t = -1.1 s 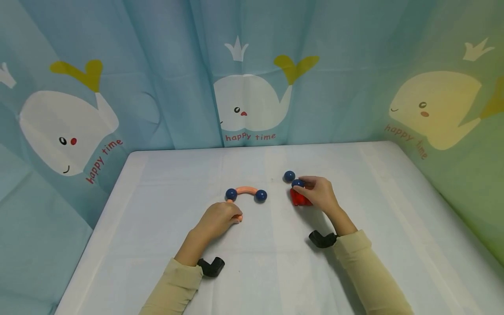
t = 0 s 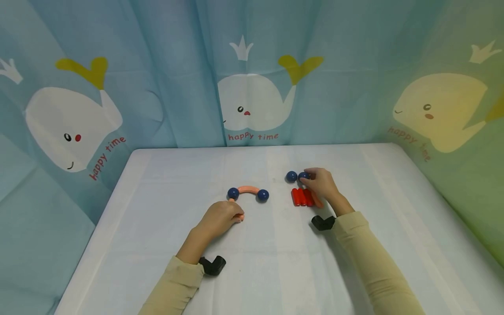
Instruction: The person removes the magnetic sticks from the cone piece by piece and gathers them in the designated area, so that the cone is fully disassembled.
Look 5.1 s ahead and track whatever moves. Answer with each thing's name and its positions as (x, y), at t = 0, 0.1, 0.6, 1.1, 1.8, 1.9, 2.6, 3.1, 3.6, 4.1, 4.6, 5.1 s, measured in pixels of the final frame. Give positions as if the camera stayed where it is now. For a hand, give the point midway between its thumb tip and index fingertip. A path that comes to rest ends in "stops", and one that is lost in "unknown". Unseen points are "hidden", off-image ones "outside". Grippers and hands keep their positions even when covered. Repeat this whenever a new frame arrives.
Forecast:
dark blue magnetic ball: (233, 193) (233, 193) (233, 195) (236, 202) (237, 204) (237, 205) (238, 208) stops
dark blue magnetic ball: (262, 196) (262, 196) (263, 195) (264, 193) (264, 194) (264, 194) (256, 188) stops
curved peach magnetic stick: (235, 211) (236, 211) (237, 213) (247, 219) (246, 220) (246, 221) (250, 220) (256, 220) (273, 213) (295, 202) (320, 194) (328, 198)
left hand: (253, 218) (253, 218) (253, 220) (262, 224) (248, 202) (249, 203) (249, 209) (248, 209) (249, 209) (249, 210) stops
right hand: (313, 176) (312, 175) (316, 175) (292, 193) (263, 220) (261, 221) (266, 220) (272, 223) (289, 217) (312, 207) (333, 198) (340, 202)

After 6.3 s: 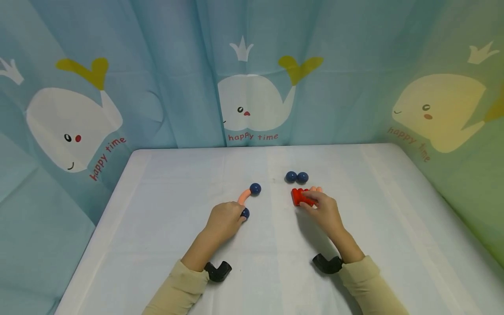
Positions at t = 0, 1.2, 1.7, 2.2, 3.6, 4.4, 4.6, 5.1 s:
dark blue magnetic ball: (244, 214) (246, 216) (251, 224) (256, 225) (319, 174) (314, 177) stops
dark blue magnetic ball: (255, 189) (253, 189) (245, 196) (243, 197) (243, 198) (242, 197) (242, 198) (246, 200)
curved peach magnetic stick: (243, 197) (243, 199) (241, 211) (243, 215) (242, 216) (242, 216) (242, 216) (251, 218)
right hand: (311, 200) (256, 217) (261, 225) (264, 226) (329, 174) (324, 175) (327, 174) (320, 183)

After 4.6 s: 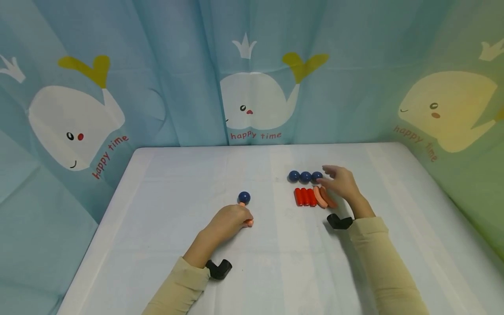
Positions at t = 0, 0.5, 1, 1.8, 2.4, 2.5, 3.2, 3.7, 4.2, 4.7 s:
dark blue magnetic ball: (244, 198) (248, 200) (252, 201) (253, 202) (263, 189) (266, 185) (270, 179) (274, 175) (282, 177) (284, 176)
curved peach magnetic stick: (244, 216) (253, 218) (260, 219) (257, 219) (285, 210) (297, 204) (336, 196) stops
left hand: (257, 222) (264, 221) (275, 225) (263, 199) (275, 186) (277, 183) unknown
right hand: (330, 174) (323, 183) (297, 207) (271, 223) (301, 216) (312, 211) (351, 198) (348, 201) stops

